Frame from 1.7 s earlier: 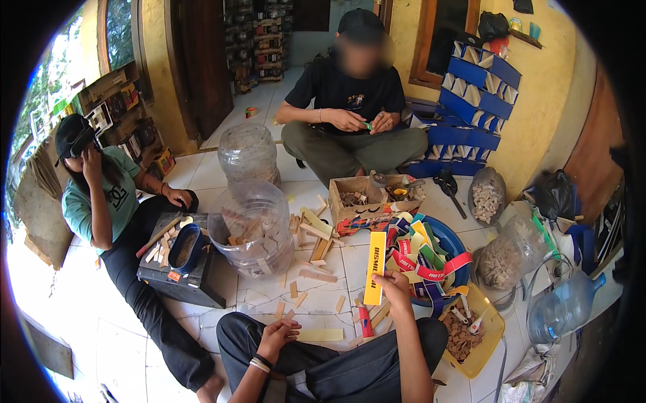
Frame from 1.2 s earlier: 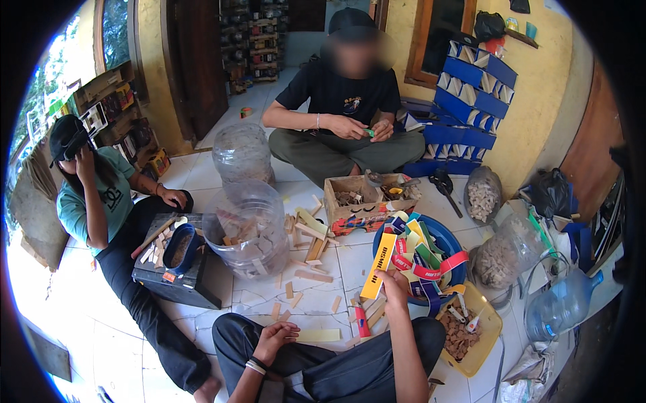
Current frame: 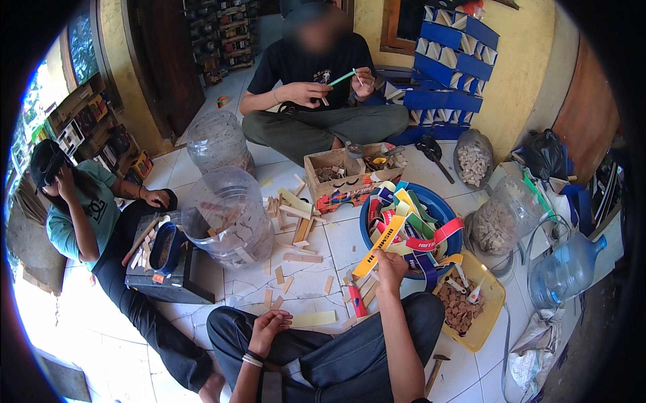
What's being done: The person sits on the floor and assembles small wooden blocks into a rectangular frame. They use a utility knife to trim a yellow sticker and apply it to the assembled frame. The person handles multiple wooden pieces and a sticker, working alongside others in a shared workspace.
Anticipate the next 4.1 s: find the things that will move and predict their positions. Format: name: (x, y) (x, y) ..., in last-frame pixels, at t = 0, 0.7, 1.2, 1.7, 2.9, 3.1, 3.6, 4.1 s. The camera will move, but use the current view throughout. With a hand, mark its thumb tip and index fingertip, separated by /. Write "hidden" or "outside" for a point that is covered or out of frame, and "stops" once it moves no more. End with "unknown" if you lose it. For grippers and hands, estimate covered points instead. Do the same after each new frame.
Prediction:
wooden frame with yellow BISMILLAH sticker: (380, 246) (379, 249) (378, 249) (379, 250) (307, 337) (310, 343) (309, 350) (313, 348)
left hand: (281, 315)/(288, 315) (281, 316)/(289, 316) (281, 316)/(290, 316) (281, 317)/(290, 316) (308, 331)/(309, 345) (310, 333)/(312, 351) (303, 329)/(310, 355) (311, 336)/(317, 351)
right hand: (375, 249)/(379, 254) (374, 254)/(381, 260) (374, 255)/(380, 259) (374, 256)/(380, 260) (309, 356)/(315, 350) (311, 363)/(317, 357) (309, 369)/(317, 364) (313, 367)/(319, 362)

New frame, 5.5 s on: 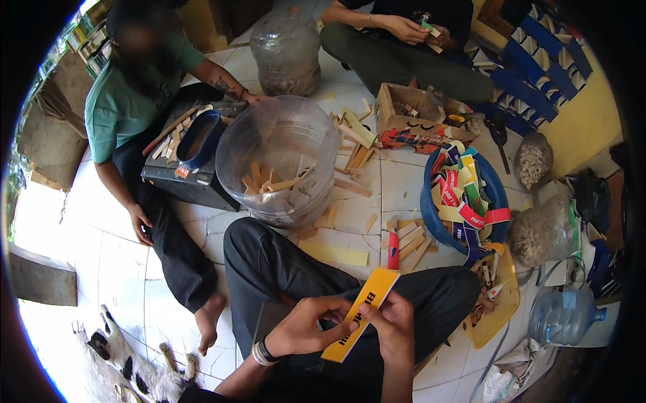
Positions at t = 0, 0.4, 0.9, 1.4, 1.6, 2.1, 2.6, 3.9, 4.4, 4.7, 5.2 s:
wooden frame with yellow BISMILLAH sticker: (361, 314) (339, 318) (334, 294) (354, 276) (353, 275) (333, 299) (337, 295) (331, 269) (298, 289) (299, 292) (294, 292)
left hand: (353, 323)/(352, 313) (346, 304)/(347, 296) (334, 261)/(340, 267) (357, 291)/(361, 290) (351, 299)/(356, 295) (339, 265)/(339, 272) (340, 281)/(344, 288) (324, 304)/(332, 297) (296, 273)/(301, 270) (291, 269)/(305, 270) (274, 260)/(300, 271)
right hand: (357, 307)/(361, 293) (333, 316)/(343, 309) (329, 336)/(339, 328) (347, 313)/(354, 312) (346, 313)/(351, 312) (327, 338)/(337, 337) (332, 330)/(338, 330) (323, 310)/(333, 307) (313, 322)/(324, 317) (314, 330)/(324, 325) (310, 335)/(319, 330)

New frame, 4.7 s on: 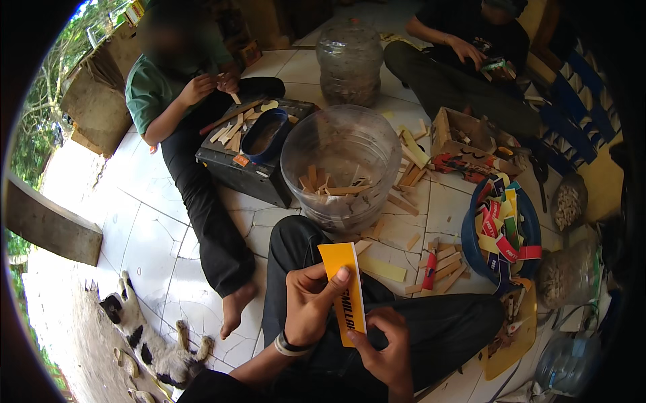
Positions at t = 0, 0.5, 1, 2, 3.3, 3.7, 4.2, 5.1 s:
wooden frame with yellow BISMILLAH sticker: (346, 294) (342, 293) (347, 294) (358, 272) (400, 285) (380, 245) (369, 261) (431, 298)
left hand: (347, 270)/(357, 274) (333, 259)/(353, 273) (342, 269)/(353, 271) (366, 297)/(366, 299) (405, 316)/(397, 309) (377, 266)/(369, 260) (368, 248)/(382, 242) (413, 333)/(422, 318)
right hand: (350, 333)/(360, 329) (345, 337)/(355, 334) (357, 330)/(364, 329) (352, 317)/(365, 310) (376, 349)/(389, 349) (368, 355)/(383, 352) (365, 343)/(377, 340) (399, 336)/(418, 329)

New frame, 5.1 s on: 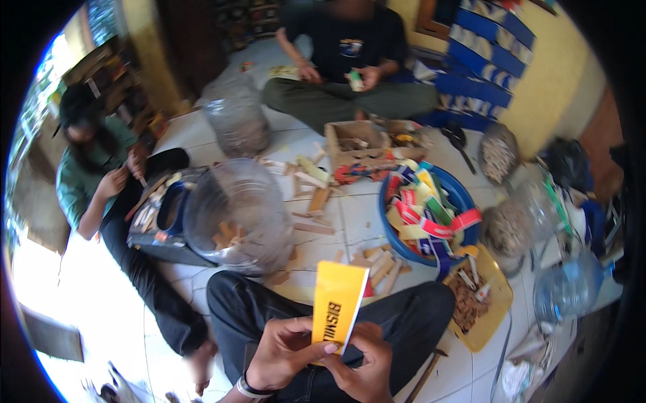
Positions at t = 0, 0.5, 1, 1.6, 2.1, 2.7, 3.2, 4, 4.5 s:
wooden frame with yellow BISMILLAH sticker: (336, 310) (330, 324) (323, 314) (189, 310) (191, 328) (153, 318) (163, 266) (175, 258) (176, 256)
red utility knife: (368, 287) (368, 287) (368, 287) (368, 287) (368, 287) (368, 287) (368, 287) (342, 282) (321, 278)
small dark blue oval bowl: (173, 210) (173, 210) (173, 210) (173, 210) (173, 210) (176, 200) stops
left hand: (329, 346)/(333, 331) (325, 355)/(320, 340) (308, 363)/(310, 347) (216, 334)/(196, 323) (184, 335)/(194, 334) (139, 326)/(151, 327) (150, 275)/(157, 275) (163, 266)/(168, 268) (164, 263)/(170, 265)
right hand: (319, 353)/(334, 341) (325, 325)/(328, 325) (312, 317)/(323, 315) (199, 320)/(197, 314) (194, 339)/(187, 329) (178, 244)/(171, 225) (244, 287)/(234, 281) (373, 277)/(383, 255) (323, 279)/(321, 271)

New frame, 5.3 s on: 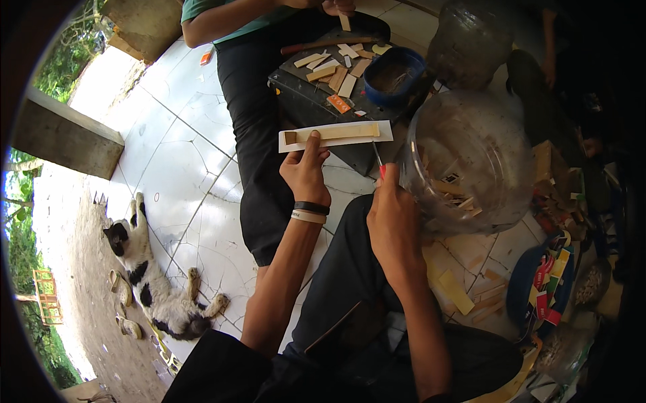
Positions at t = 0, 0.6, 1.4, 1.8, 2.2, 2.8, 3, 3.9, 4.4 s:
wooden frame with yellow BISMILLAH sticker: (335, 135) (336, 137) (335, 136) (334, 135) (334, 133) (317, 126) (327, 122) (346, 159) (341, 186)
red utility knife: (384, 174) (385, 169) (385, 168) (382, 159) (383, 159) (403, 201) (407, 198) (394, 193) (402, 190)
left hand: (315, 132)/(316, 137) (315, 133)/(316, 139) (316, 134)/(316, 140) (316, 133)/(314, 137) (314, 131)/(315, 133) (296, 115)/(300, 116) (303, 108)/(309, 110) (372, 139)/(361, 138) (351, 172)/(342, 178)
right hand: (380, 191)/(386, 180) (382, 189)/(390, 174) (383, 187)/(389, 174) (382, 178)/(389, 169) (385, 183)/(390, 176) (401, 205)/(405, 200) (403, 204)/(406, 198) (361, 179)/(379, 166) (364, 171)/(390, 167)

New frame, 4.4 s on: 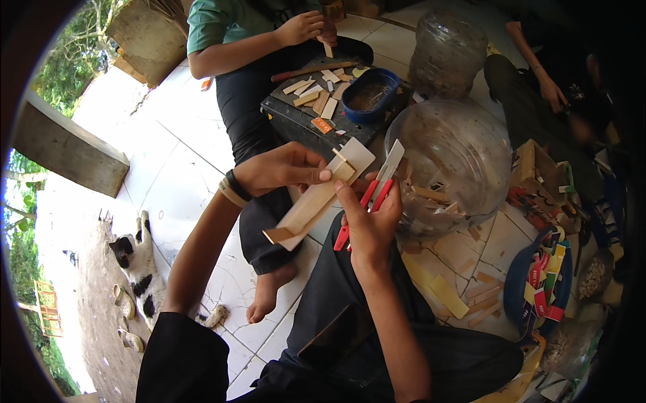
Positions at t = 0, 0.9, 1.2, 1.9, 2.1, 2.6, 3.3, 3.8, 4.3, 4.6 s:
wooden frame with yellow BISMILLAH sticker: (322, 195) (344, 142) (346, 143) (356, 141) (358, 142) (368, 141) (374, 135) stops
red utility knife: (371, 193) (374, 193) (362, 191) (424, 200) (422, 197) (368, 185) (366, 169) (362, 166) (404, 217) (424, 246)
clear open plastic tub of wood strips: (447, 166) (447, 166) (447, 166) (472, 160) stops
left hand: (330, 183)/(324, 189) (349, 141)/(345, 134) (351, 143)/(347, 134) (358, 143)/(348, 131) (360, 142)/(346, 125) (366, 141)/(347, 131) (373, 134)/(352, 125) stops
right hand: (340, 181)/(365, 177) (370, 198)/(373, 191) (362, 196)/(366, 182) (422, 205)/(425, 176) (422, 201)/(425, 176) (370, 187)/(369, 161) (372, 186)/(374, 169) (372, 182)/(373, 169) (379, 178)/(379, 171) (430, 252)/(429, 248)

